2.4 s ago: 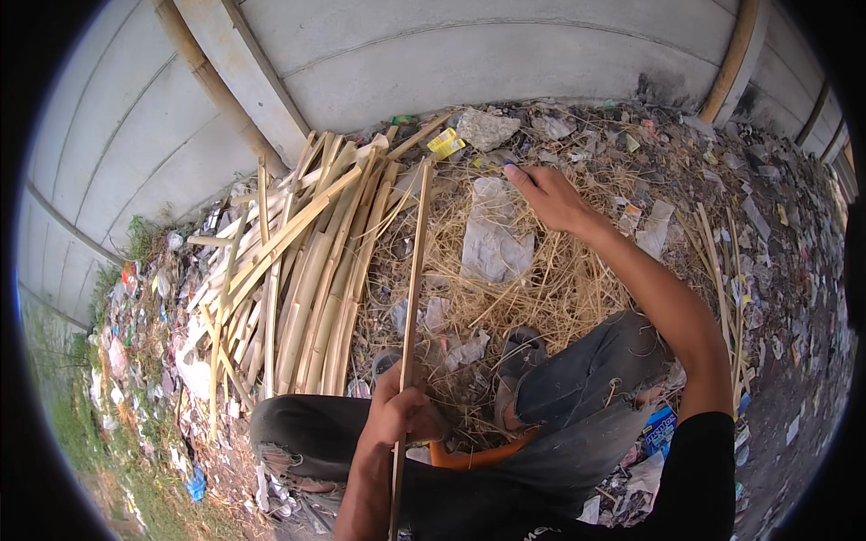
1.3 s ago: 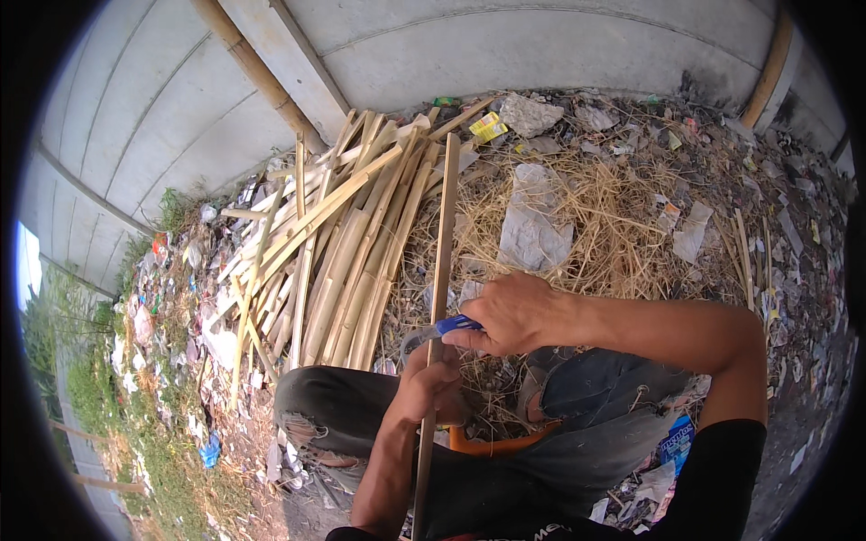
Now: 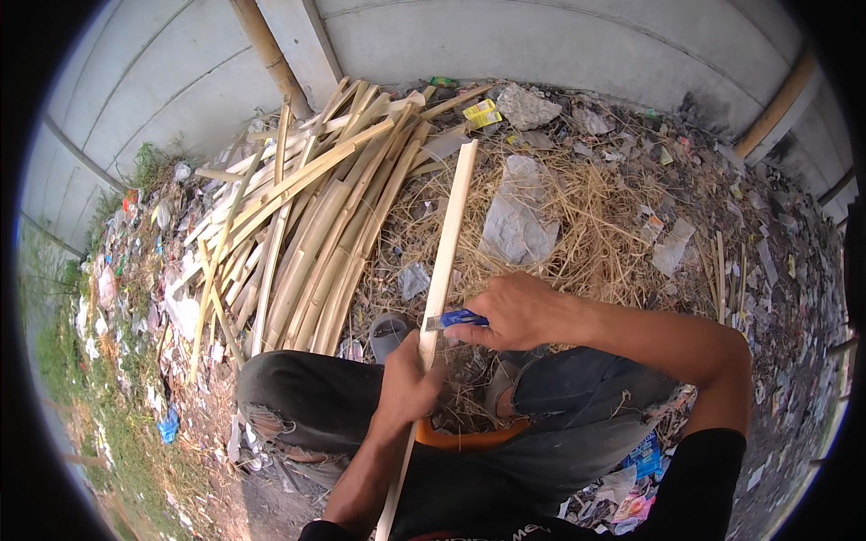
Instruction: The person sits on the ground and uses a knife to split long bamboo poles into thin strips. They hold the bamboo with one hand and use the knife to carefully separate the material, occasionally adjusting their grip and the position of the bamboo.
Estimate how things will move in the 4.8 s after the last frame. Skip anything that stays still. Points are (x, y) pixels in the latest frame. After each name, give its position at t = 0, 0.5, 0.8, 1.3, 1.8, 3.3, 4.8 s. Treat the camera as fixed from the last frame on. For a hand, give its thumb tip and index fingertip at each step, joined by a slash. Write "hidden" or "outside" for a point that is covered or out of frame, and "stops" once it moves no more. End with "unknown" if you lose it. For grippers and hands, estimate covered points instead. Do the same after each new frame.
long split bamboo strip: (433, 311) (433, 313) (433, 318) (429, 314) (437, 311) (433, 301) (475, 310)
blue utility knife: (464, 319) (467, 302) (474, 268) (461, 322) (478, 281) (458, 326) (555, 160)
left hand: (440, 364)/(437, 351) (446, 356)/(426, 355) (445, 357)/(422, 352) (441, 356)/(420, 352) (458, 355)/(430, 345) (449, 352)/(442, 326) (455, 388)/(472, 351)
right hand: (454, 329)/(491, 316) (460, 310)/(495, 304) (465, 291)/(499, 291) (452, 339)/(488, 322) (468, 295)/(511, 294) (453, 324)/(489, 309) (552, 170)/(560, 183)

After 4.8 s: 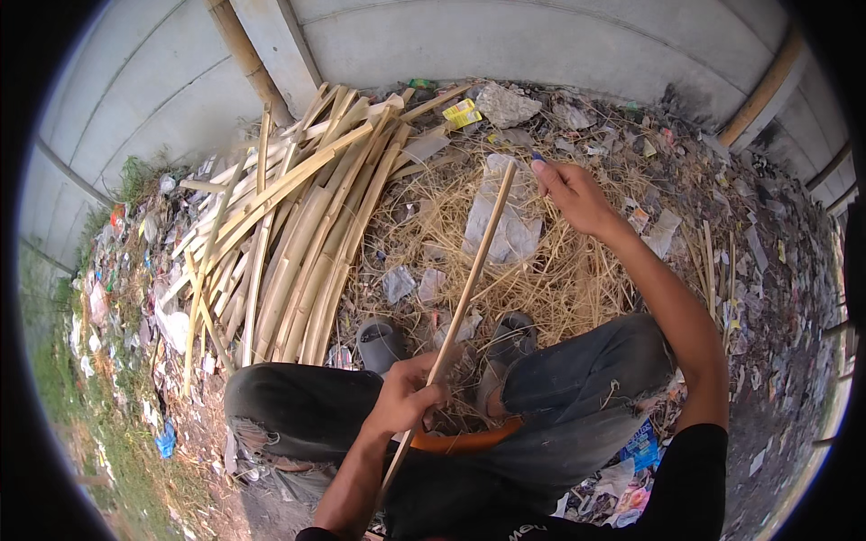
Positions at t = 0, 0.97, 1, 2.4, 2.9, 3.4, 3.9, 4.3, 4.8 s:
long split bamboo strip: (460, 311) (422, 316) (424, 318) (454, 315) (457, 308) (457, 282) (447, 279) (432, 279) (442, 282)
blue utility knife: (537, 158) (450, 269) (452, 268) (545, 158) (504, 190) (508, 196) (483, 247) (457, 262) (458, 257)
left hand: (442, 390)/(458, 352) (427, 358)/(440, 350) (427, 359)/(441, 351) (442, 387)/(453, 374) (452, 377)/(449, 348) (448, 382)/(450, 338) (444, 377)/(444, 329) (433, 372)/(431, 319) (438, 373)/(436, 323)
right hand: (534, 168)/(543, 181) (432, 297)/(467, 297) (433, 293)/(468, 295) (541, 158)/(548, 190) (484, 190)/(490, 217) (509, 195)/(515, 198) (470, 248)/(488, 252) (440, 272)/(461, 276) (440, 267)/(478, 289)

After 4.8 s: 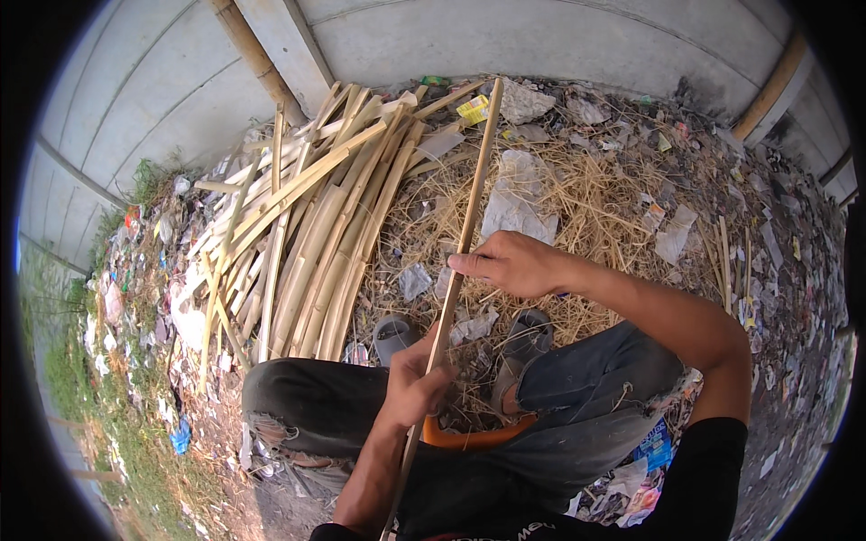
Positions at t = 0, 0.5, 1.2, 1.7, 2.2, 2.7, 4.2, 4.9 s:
long split bamboo strip: (456, 280) (450, 286) (436, 291) (417, 287) (461, 284) (453, 278) (437, 274) (449, 270)
blue utility knife: (471, 254) (476, 262) (507, 322) (594, 185) (508, 220) (489, 240) (462, 260) (494, 192)
left hand: (452, 371)/(450, 320) (451, 366)/(448, 317) (450, 359)/(436, 309) (415, 331)/(417, 308) (455, 343)/(451, 316) (447, 346)/(443, 319) (415, 343)/(445, 331) (442, 345)/(435, 316)
right hand: (453, 265)/(491, 287) (449, 283)/(491, 278) (466, 325)/(524, 327) (577, 156)/(577, 209) (497, 224)/(521, 236) (476, 250)/(496, 263) (447, 263)/(470, 265) (475, 202)/(502, 225)

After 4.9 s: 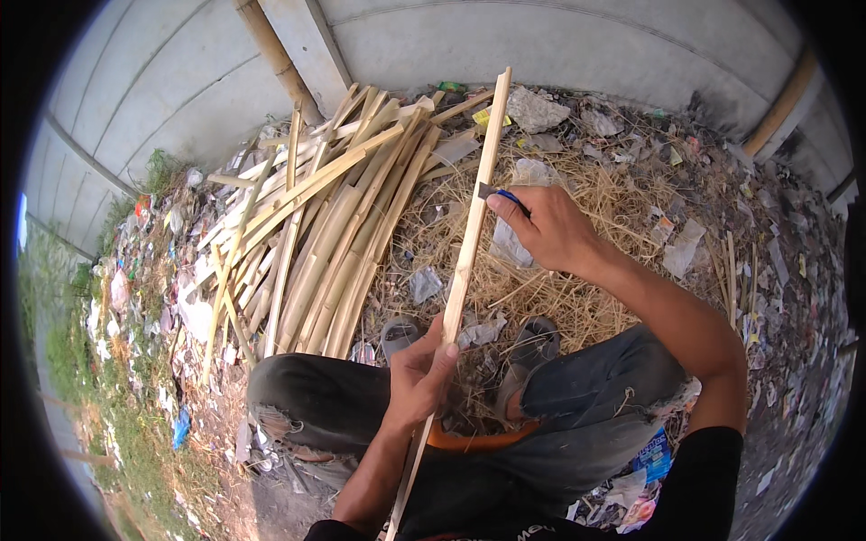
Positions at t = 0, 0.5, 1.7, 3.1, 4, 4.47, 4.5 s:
long split bamboo strip: (463, 273) (458, 279) (440, 278) (497, 251) (472, 249) (447, 241) (443, 241)
blue utility knife: (510, 199) (503, 221) (470, 273) (550, 170) (508, 171) (457, 294) (453, 296)
left hand: (452, 347)/(446, 319) (463, 353)/(430, 318) (443, 349)/(425, 311) (473, 380)/(463, 326) (455, 375)/(456, 326) (443, 363)/(442, 320) (442, 359)/(440, 317)
right hand: (492, 208)/(517, 232) (482, 252)/(503, 259) (457, 283)/(477, 286) (541, 170)/(557, 196) (501, 173)/(520, 205) (450, 293)/(476, 302) (445, 305)/(472, 312)

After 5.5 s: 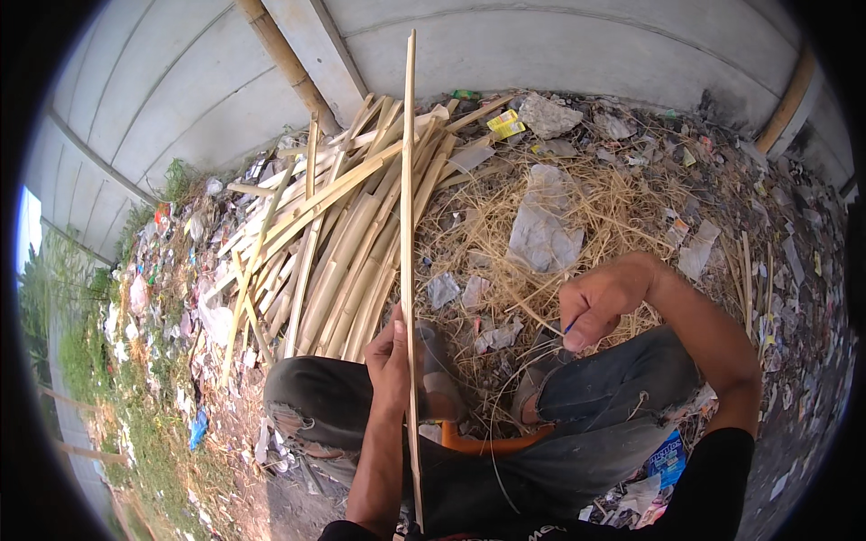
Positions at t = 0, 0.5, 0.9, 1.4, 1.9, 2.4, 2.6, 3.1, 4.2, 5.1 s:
long split bamboo strip: (407, 268) (466, 267) (466, 263) (496, 268) (488, 269) (490, 270) (495, 266) (492, 269) (486, 269) (480, 270)
blue utility knife: (571, 326) (515, 266) (491, 356) (552, 191) (531, 233) (546, 252) (545, 217) (544, 257) (524, 249) (512, 262)
left hand: (400, 324)/(406, 306) (451, 332)/(443, 306) (453, 333)/(445, 309) (476, 351)/(472, 342) (466, 357)/(463, 347) (467, 357)/(465, 345) (472, 356)/(469, 345) (473, 355)/(470, 345) (469, 352)/(466, 340) (464, 352)/(462, 341)
right hand: (570, 341)/(611, 330) (497, 296)/(525, 290) (487, 364)/(504, 348) (540, 192)/(562, 216) (520, 235)/(549, 261) (524, 238)/(555, 272) (531, 221)/(558, 240) (510, 251)/(555, 277) (499, 267)/(543, 271) (486, 275)/(522, 294)

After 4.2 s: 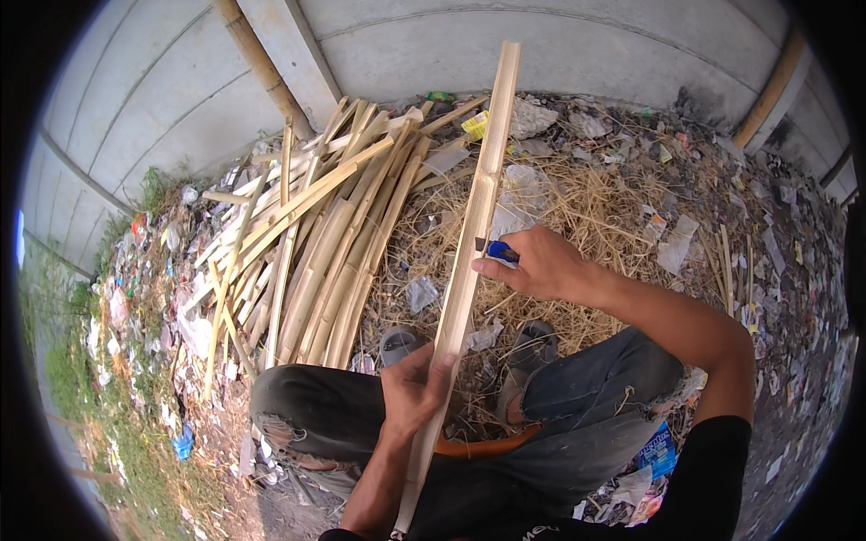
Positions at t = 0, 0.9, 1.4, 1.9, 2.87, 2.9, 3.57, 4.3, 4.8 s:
long split bamboo strip: (464, 273) (459, 274) (450, 271) (481, 274) (449, 262) (449, 262) (452, 262) (503, 274) (491, 264)
blue utility knife: (502, 252) (491, 266) (516, 226) (528, 210) (478, 273) (478, 273) (478, 282) (535, 207) (530, 212)
left hand: (451, 358)/(447, 345) (446, 358)/(443, 347) (441, 350)/(436, 341) (455, 364)/(451, 357) (433, 353)/(433, 339) (433, 353)/(433, 338) (435, 351)/(435, 336) (499, 410)/(488, 351) (474, 396)/(454, 342)
right hand: (478, 271)/(522, 273) (465, 279)/(502, 297) (499, 235)/(529, 253) (516, 211)/(547, 238) (464, 279)/(496, 291) (463, 281)/(495, 292) (458, 292)/(501, 312) (519, 206)/(548, 235) (529, 217)/(551, 236)

